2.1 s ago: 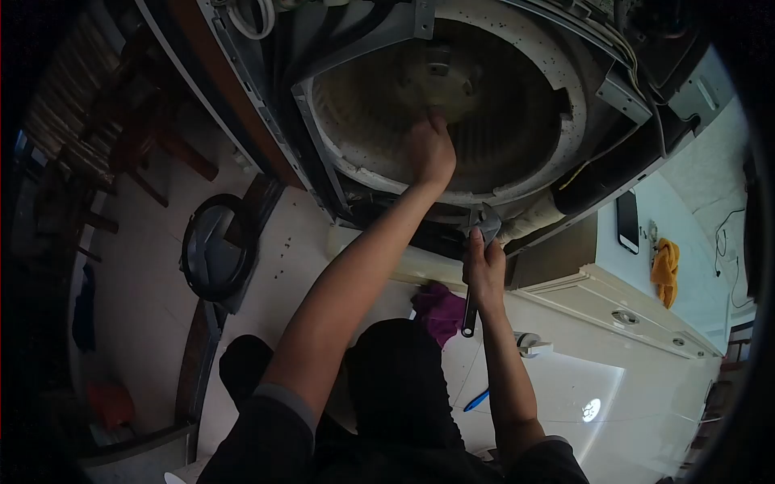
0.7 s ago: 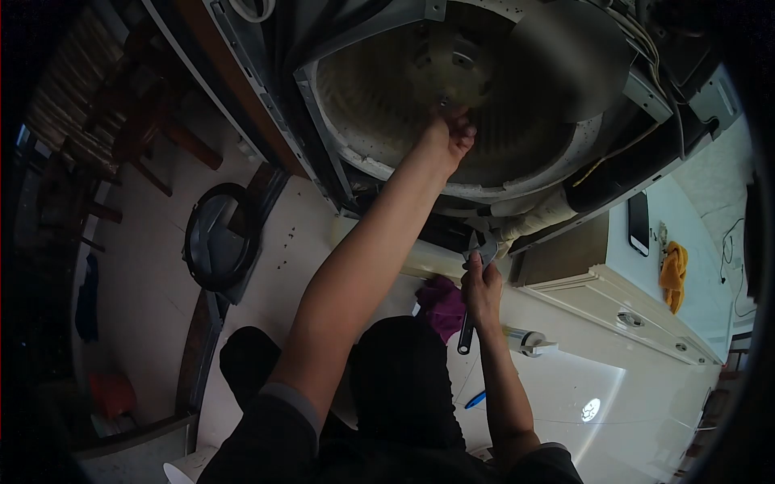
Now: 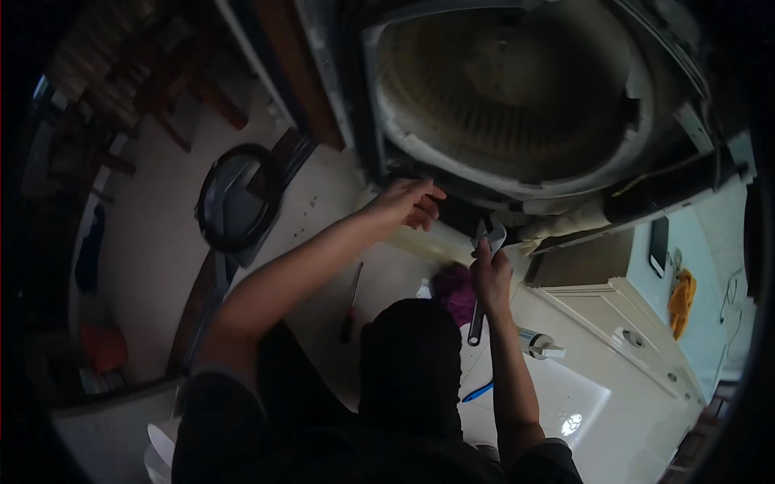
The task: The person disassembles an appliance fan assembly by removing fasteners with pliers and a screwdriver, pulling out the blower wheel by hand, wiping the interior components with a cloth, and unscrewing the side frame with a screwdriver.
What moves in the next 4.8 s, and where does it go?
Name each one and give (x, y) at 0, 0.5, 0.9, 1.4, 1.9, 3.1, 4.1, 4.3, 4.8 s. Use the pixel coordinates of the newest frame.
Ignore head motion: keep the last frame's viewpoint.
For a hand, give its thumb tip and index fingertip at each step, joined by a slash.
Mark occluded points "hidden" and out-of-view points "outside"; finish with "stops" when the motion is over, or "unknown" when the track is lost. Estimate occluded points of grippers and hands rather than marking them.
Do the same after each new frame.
silver adjustable wrench: (483, 281) (300, 272) stops
translucent plastic bag: hidden (239, 326) (239, 326) (239, 326) (239, 326) (221, 329) hidden hidden hidden
small metal nut: hidden hidden (276, 266) (291, 256) stops
left hand: (432, 179)/(441, 197) (219, 316)/(223, 313) (272, 274)/(273, 269) (282, 257)/(283, 255) (226, 316)/(218, 311) (200, 322)/(210, 320) (239, 255)/(231, 235) (408, 173)/(413, 170) (496, 142)/(501, 151)
right hand: (485, 241)/(481, 256) (298, 252)/(307, 260) (322, 255)/(329, 262) (370, 288)/(376, 287) (290, 341)/(296, 337) (280, 359)/(284, 355) (487, 174)/(493, 167) (483, 169)/(488, 162) (470, 170)/(483, 160)

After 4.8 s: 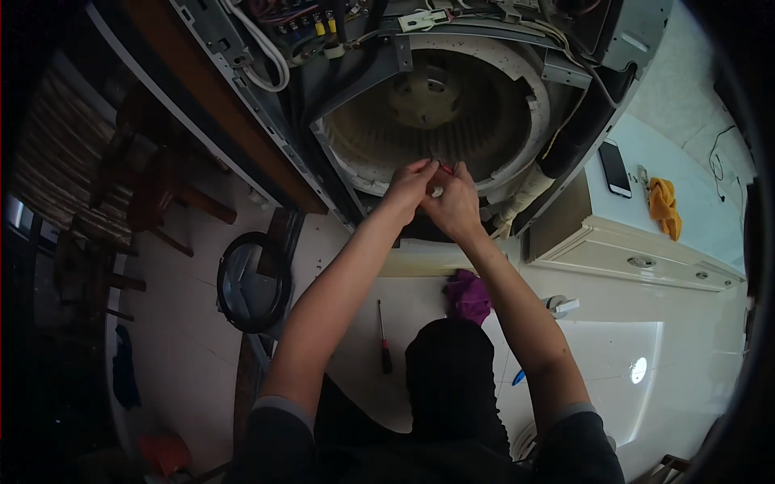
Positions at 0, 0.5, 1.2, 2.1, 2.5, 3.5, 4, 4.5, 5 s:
red-handled needle-nose pliers: (441, 166) (425, 148) (425, 149) (432, 261) (449, 268) (443, 147) (452, 145) (466, 129) (448, 118)
left hand: (435, 162)/(443, 167) (423, 141)/(426, 149) (425, 145)/(426, 149) (313, 289)/(311, 292) (321, 306)/(316, 308) (394, 188)/(392, 191) (414, 127)/(414, 123) stops
right hand: (423, 192)/(430, 181) (412, 162)/(419, 159) (413, 166)/(418, 166) (430, 278)/(435, 273) (447, 284)/(453, 283) (439, 156)/(439, 159) (456, 161)/(465, 154) (461, 148)/(462, 135) (440, 133)/(444, 119)

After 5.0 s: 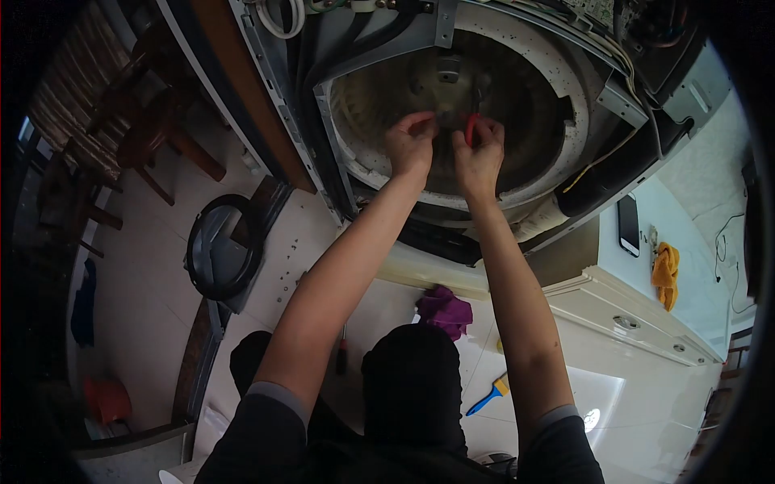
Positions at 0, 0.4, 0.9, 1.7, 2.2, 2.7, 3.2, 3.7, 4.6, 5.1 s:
red-handled needle-nose pliers: (472, 121) (466, 125) (459, 154) (448, 143) (443, 136) (445, 136) (452, 182) (451, 149) (441, 162) (446, 196)
left hand: (433, 122)/(432, 114) (428, 122)/(423, 114) (444, 146)/(454, 150) (439, 151)/(436, 145) (425, 141)/(430, 138) (437, 145)/(437, 139) (442, 157)/(454, 167) (430, 141)/(441, 152) (428, 137)/(431, 146) (444, 122)/(449, 127)
right hand: (459, 135)/(467, 121) (456, 144)/(458, 131) (449, 166)/(458, 168) (442, 150)/(441, 156) (432, 143)/(437, 153) (436, 134)/(431, 144) (467, 169)/(475, 168) (459, 151)/(467, 142) (442, 149)/(436, 154) (467, 184)/(464, 182)

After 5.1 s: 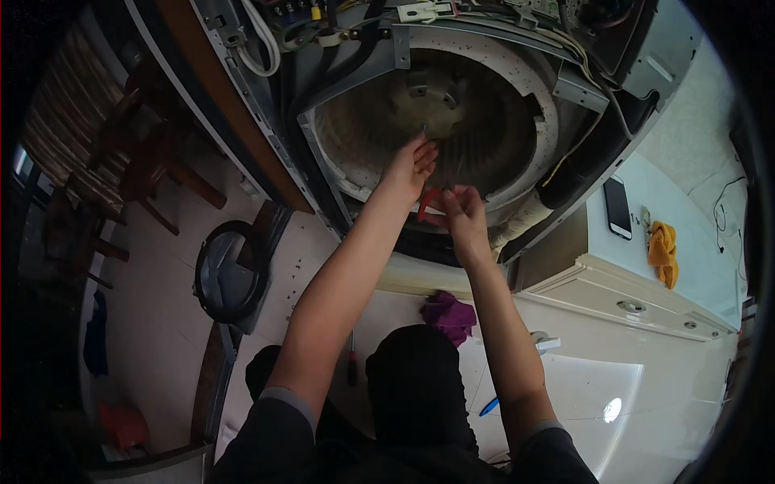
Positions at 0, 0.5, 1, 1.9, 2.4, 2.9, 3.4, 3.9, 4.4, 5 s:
red-handled needle-nose pliers: (431, 203) (446, 242) (444, 248) (440, 260) (443, 264) (443, 265) (443, 266) (438, 267) (440, 275) (436, 286)
left hand: (422, 135)/(428, 138) (419, 115)/(425, 132) (417, 111)/(423, 133) (417, 111)/(419, 132) (411, 112)/(418, 126) (417, 115)/(421, 133) (415, 117)/(422, 134) (412, 119)/(419, 127) (415, 118)/(429, 132) (413, 117)/(425, 133)
right hand: (450, 190)/(447, 188) (454, 242)/(450, 239) unknown

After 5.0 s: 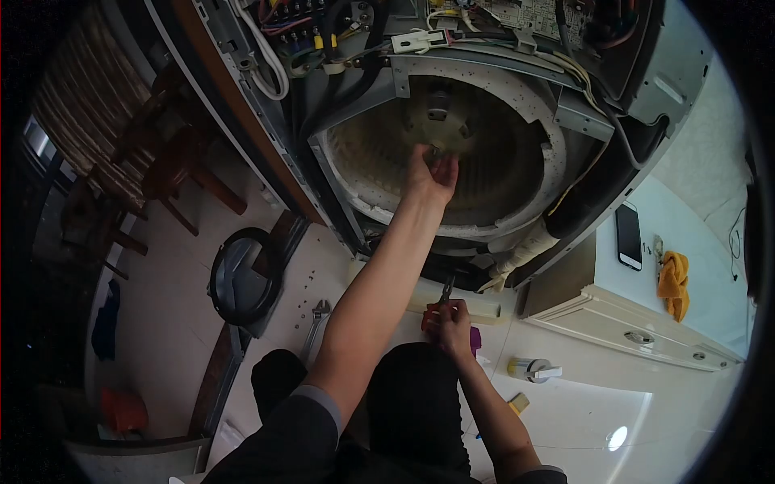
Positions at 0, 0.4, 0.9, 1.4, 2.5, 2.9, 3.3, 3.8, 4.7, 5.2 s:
red-handled needle-nose pliers: (441, 307) (440, 303) (439, 301) (446, 286) (443, 293) (474, 184) (468, 165) (464, 164) (463, 171) (350, 306)
flat metal washer: (436, 154) (434, 155) (434, 154) (432, 154) (434, 156) (433, 150) (434, 151) (436, 152) (433, 161) (302, 291)
left hand: (424, 140)/(437, 156) (425, 143)/(439, 158) (424, 145)/(441, 158) (445, 156)/(425, 145) (443, 157)/(430, 154) (427, 156)/(422, 149) (424, 149)/(423, 148) (424, 150)/(424, 149) (422, 160)/(421, 157) (302, 290)/(301, 289)
right hand: (442, 306)/(444, 305) (442, 303)/(443, 302) (441, 299)/(440, 300) (450, 285)/(449, 284) (446, 292)/(447, 291) (454, 183)/(450, 178) (447, 158)/(448, 157) (445, 158)/(447, 159) (443, 170)/(445, 170) (351, 298)/(354, 298)

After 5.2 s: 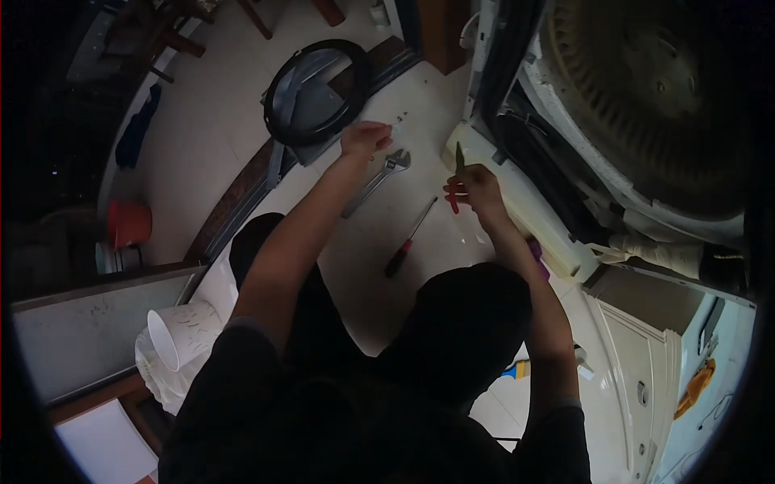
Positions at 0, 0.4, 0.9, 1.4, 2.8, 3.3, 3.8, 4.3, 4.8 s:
red-handled needle-nose pliers: (458, 180) (404, 195) (402, 193) (417, 202) stops
dusty blower wheel: (654, 82) (654, 82) (654, 82) (654, 82) (658, 80) (658, 85) (656, 87) (655, 92) (659, 103)
flat metal washer: (392, 132) (367, 171) hidden hidden hidden hidden hidden hidden hidden
left hand: (393, 130)/(392, 129) (364, 166)/(362, 167) (357, 166)/(351, 174) (561, 129)/(554, 120) (657, 106)/(640, 59) (656, 109)/(641, 68) (654, 109)/(637, 64) (658, 112)/(644, 66) (648, 120)/(639, 77)
right hand: (457, 169)/(459, 171) (406, 189)/(408, 189) (410, 189)/(413, 192) (612, 156)/(610, 159) (680, 130)/(686, 112) (683, 134)/(682, 121) (689, 137)/(686, 116) (676, 133)/(685, 119) (677, 156)/(690, 149)

